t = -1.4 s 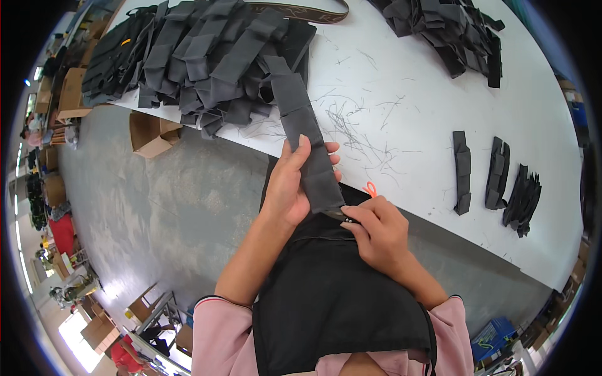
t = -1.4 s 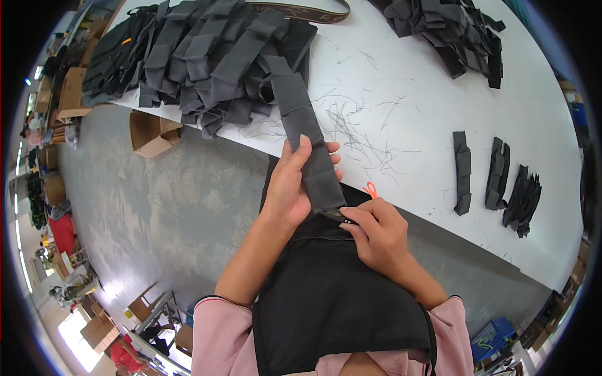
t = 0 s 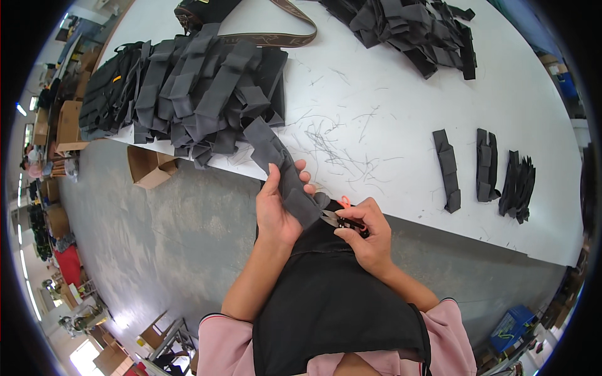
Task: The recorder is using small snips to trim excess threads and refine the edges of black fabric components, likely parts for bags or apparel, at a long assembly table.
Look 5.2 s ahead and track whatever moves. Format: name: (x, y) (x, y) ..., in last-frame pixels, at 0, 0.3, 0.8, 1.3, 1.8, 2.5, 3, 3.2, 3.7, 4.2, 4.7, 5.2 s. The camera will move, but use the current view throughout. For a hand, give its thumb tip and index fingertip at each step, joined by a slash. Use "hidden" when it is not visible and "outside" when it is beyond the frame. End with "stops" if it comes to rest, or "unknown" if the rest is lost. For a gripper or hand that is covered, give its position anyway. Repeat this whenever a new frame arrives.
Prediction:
dark gray fabric strip: (284, 173) (278, 171) (279, 174) (293, 174) (294, 170) (297, 170) (306, 174) (307, 174) (307, 174) (310, 176) (310, 176) (314, 180)
black thread snips with orange cord: (343, 223) (345, 223) (345, 224) (332, 260) (349, 220) (348, 217) (344, 219) (349, 225) (351, 220) (341, 220) (334, 226) (347, 206)
left hand: (272, 165)/(299, 162) (262, 165)/(287, 161) (265, 169)/(292, 165) (284, 160)/(297, 156) (291, 162)/(299, 161) (294, 163)/(303, 160) (303, 167)/(311, 164) (305, 167)/(313, 166) (305, 167)/(312, 166) (307, 168)/(316, 166) (302, 167)/(317, 168) (299, 167)/(322, 167)
right hand: (336, 230)/(341, 213) (338, 231)/(342, 215) (339, 231)/(343, 217) (336, 243)/(325, 236) (347, 225)/(350, 208) (346, 221)/(348, 205) (351, 223)/(345, 212) (353, 228)/(349, 217) (351, 224)/(351, 210) (352, 226)/(346, 216) (338, 231)/(335, 219) (342, 217)/(346, 200)

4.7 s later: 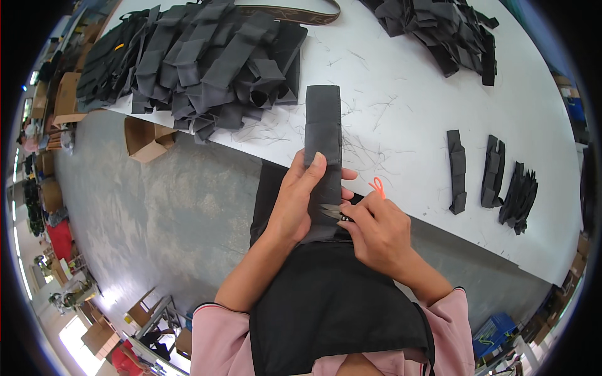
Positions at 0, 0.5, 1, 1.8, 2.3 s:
dark gray fabric strip: (324, 161) (326, 165) (335, 182) (321, 217) (325, 214)
black thread snips with orange cord: (344, 216) (359, 197) (376, 169) (367, 194) (364, 207)
left hand: (317, 150)/(331, 153) (313, 150)/(335, 153) (335, 202)/(326, 171) (335, 228)/(324, 200) (337, 230)/(331, 199)
right hand: (347, 222)/(347, 210) (351, 208)/(359, 190) (360, 162)/(362, 156) (359, 198)/(362, 185) (361, 213)/(365, 200)

